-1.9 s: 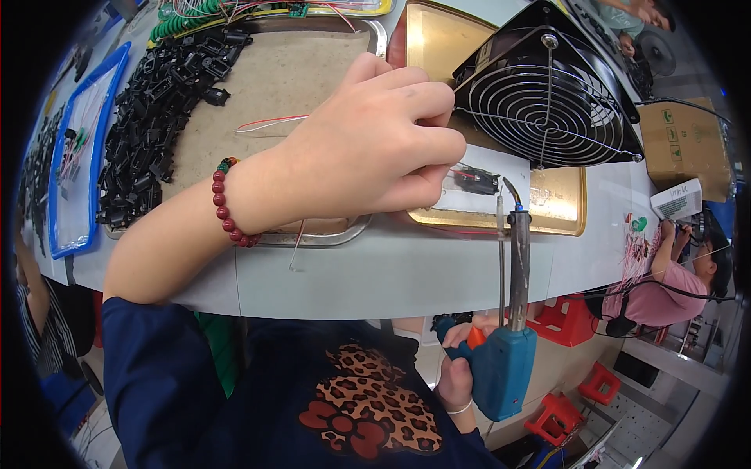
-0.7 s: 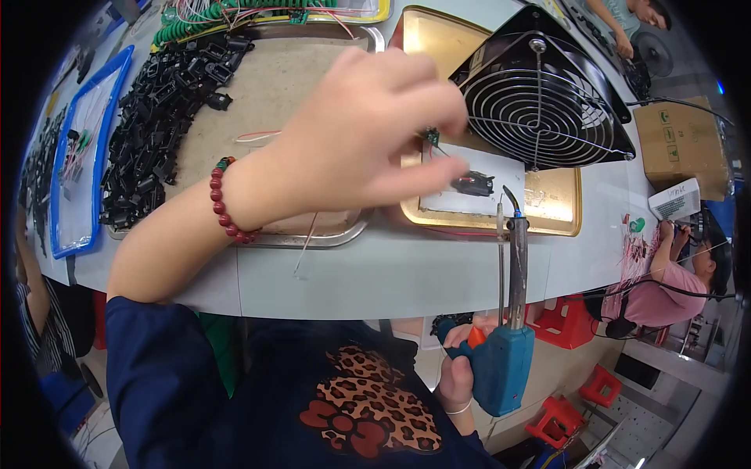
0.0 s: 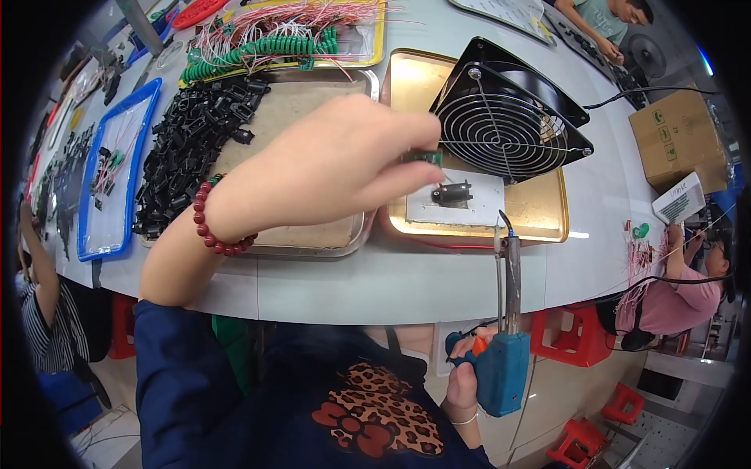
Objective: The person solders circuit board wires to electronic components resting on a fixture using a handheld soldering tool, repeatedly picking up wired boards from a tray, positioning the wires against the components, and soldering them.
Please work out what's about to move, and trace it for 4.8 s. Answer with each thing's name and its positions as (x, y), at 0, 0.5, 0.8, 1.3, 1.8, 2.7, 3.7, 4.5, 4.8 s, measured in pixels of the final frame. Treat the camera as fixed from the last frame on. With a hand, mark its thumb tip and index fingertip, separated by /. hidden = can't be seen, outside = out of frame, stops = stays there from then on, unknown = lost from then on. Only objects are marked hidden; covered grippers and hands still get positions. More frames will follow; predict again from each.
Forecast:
teal soldering gun: (506, 349) (518, 353) (518, 348) (517, 353) (516, 363) (530, 364) (525, 353) (507, 346) (528, 349)
green circuit board with wires: (427, 158) (159, 91) (102, 167) (102, 161) hidden hidden hidden hidden hidden
small black component: (452, 193) (135, 199) (100, 205) (92, 207) hidden hidden hidden hidden hidden
left hand: (424, 176)/(407, 157) (108, 66)/(124, 47) (92, 170)/(90, 173) (240, 139)/(259, 126) (447, 196)/(462, 182) (385, 337)/(400, 335) (283, 339)/(271, 343) (304, 297)/(299, 303) (262, 312)/(260, 319)
right hand: (460, 364)/(482, 329) (474, 368)/(498, 328) (475, 363)/(496, 326) (470, 367)/(498, 327) (473, 372)/(497, 339) (484, 371)/(513, 338) (482, 352)/(490, 335) (474, 352)/(497, 327) (478, 348)/(502, 327)

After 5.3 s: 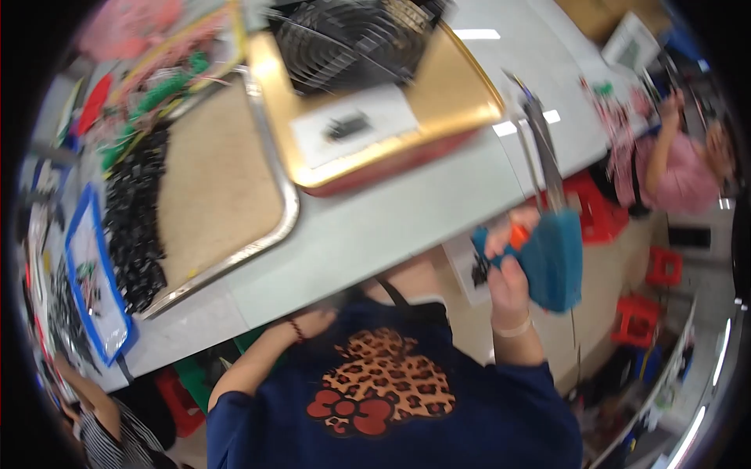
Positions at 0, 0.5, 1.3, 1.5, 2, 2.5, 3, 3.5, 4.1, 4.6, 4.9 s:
teal soldering gun: (555, 237) (570, 200) (573, 197) (572, 194) (574, 194) (572, 189) (567, 186) (570, 187) (572, 189) stops
left hand: (337, 313)/(328, 316) (504, 381)/(518, 375) (516, 375)/(530, 366) (512, 373)/(526, 363) (508, 400)/(522, 389) (511, 428)/(525, 411) (512, 428)/(512, 417) (512, 428)/(512, 415) (514, 428)/(523, 420) (522, 420)/(541, 401) (523, 418)/(544, 402)
right hand: (502, 260)/(512, 213) (524, 238)/(537, 185) (535, 236)/(542, 182) (532, 235)/(540, 182) (535, 234)/(542, 181) (534, 230)/(541, 178) (530, 227)/(537, 176) (532, 230)/(540, 177) (534, 230)/(538, 178) (538, 230)/(544, 179) (538, 231)/(546, 178)

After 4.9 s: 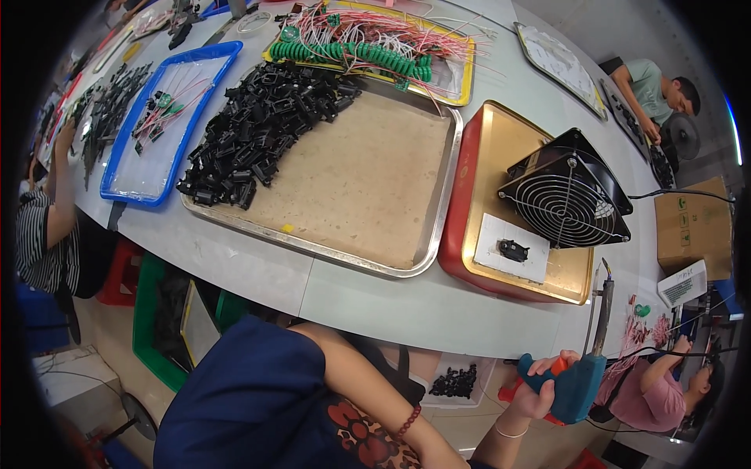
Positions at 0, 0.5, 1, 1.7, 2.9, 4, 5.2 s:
pile of black components: (261, 127) (261, 127) (261, 127) (287, 132) (324, 140) stops
left hand: outside outside (311, 250)/(308, 219) (324, 214)/(314, 166) (386, 196)/(406, 140) (369, 0)/(371, 6) outside

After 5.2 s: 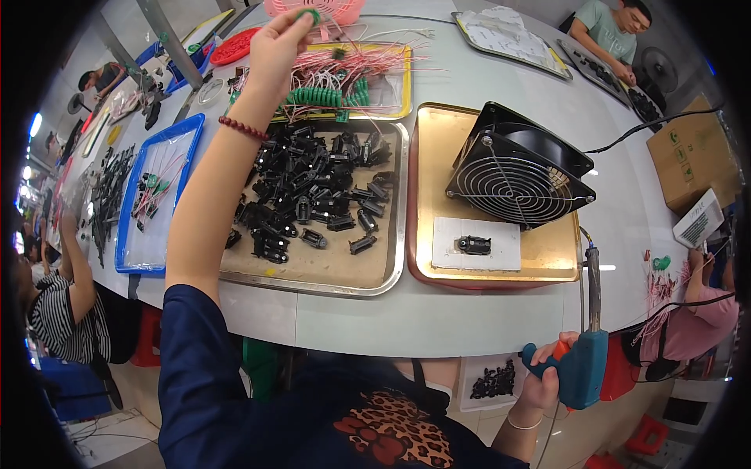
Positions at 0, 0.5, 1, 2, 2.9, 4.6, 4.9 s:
green circuit board with wires: (307, 16) (236, 143) (230, 201) (295, 200) stops
left hand: (307, 18)/(315, 16) (210, 140)/(215, 129) (220, 196)/(220, 188) (348, 55)/(355, 61) (354, 80)/(358, 81) (319, 55)/(333, 47) (319, 54)/(332, 46)

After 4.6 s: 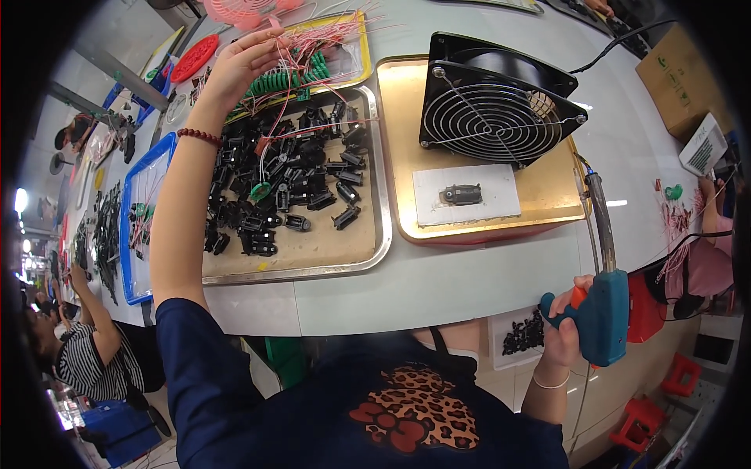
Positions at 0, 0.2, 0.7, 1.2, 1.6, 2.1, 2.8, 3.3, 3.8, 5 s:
teal soldering gun: (606, 293) (605, 293) (604, 294) (603, 292) (601, 294) (600, 295) (597, 301) (598, 300) (594, 301) (589, 303)
green circuit board with wires: (259, 191) (259, 191) (259, 191) (259, 191) (259, 191) (259, 191) (259, 191) (259, 191) (272, 183) (257, 181)
left hand: (268, 42)/(281, 31) (268, 41)/(280, 30) (271, 38)/(284, 31) (279, 40)/(289, 32) (282, 45)/(289, 36) (278, 38)/(291, 34) (270, 187)/(252, 181) (260, 152)/(261, 139) (237, 139)/(246, 117) (216, 160)/(237, 153)

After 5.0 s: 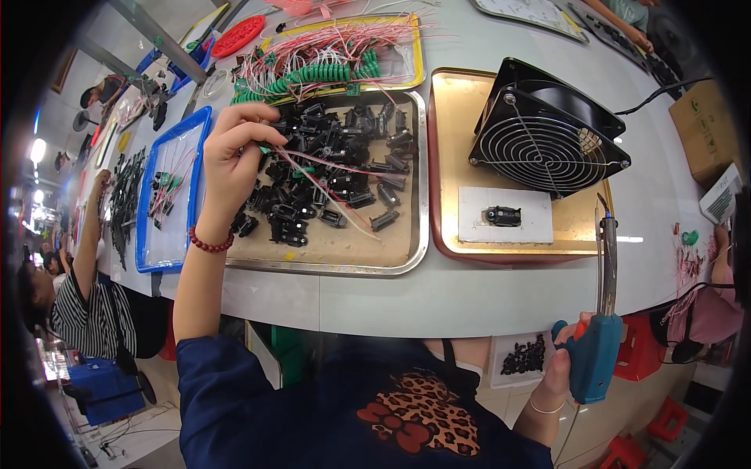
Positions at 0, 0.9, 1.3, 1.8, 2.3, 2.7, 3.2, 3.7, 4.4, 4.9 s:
teal soldering gun: (598, 335) (596, 338) (592, 363) (557, 375) (546, 365) (539, 369) (539, 367) stops
green circuit board with wires: (302, 172) (372, 161) hidden hidden hidden hidden hidden hidden hidden hidden
left hand: (254, 142)/(278, 138) (277, 135)/(286, 103) (456, 203)/(472, 204) (462, 211)/(483, 214) (481, 201)/(477, 195) (482, 203)/(474, 196) (483, 202)/(478, 195) (492, 200)/(486, 194) stops
right hand: (559, 354)/(589, 316) (555, 355)/(586, 317) (550, 370)/(578, 333) (512, 380)/(537, 345) (503, 374)/(520, 343) (496, 373)/(501, 358) (492, 372)/(497, 367) (494, 368)/(498, 365) stops

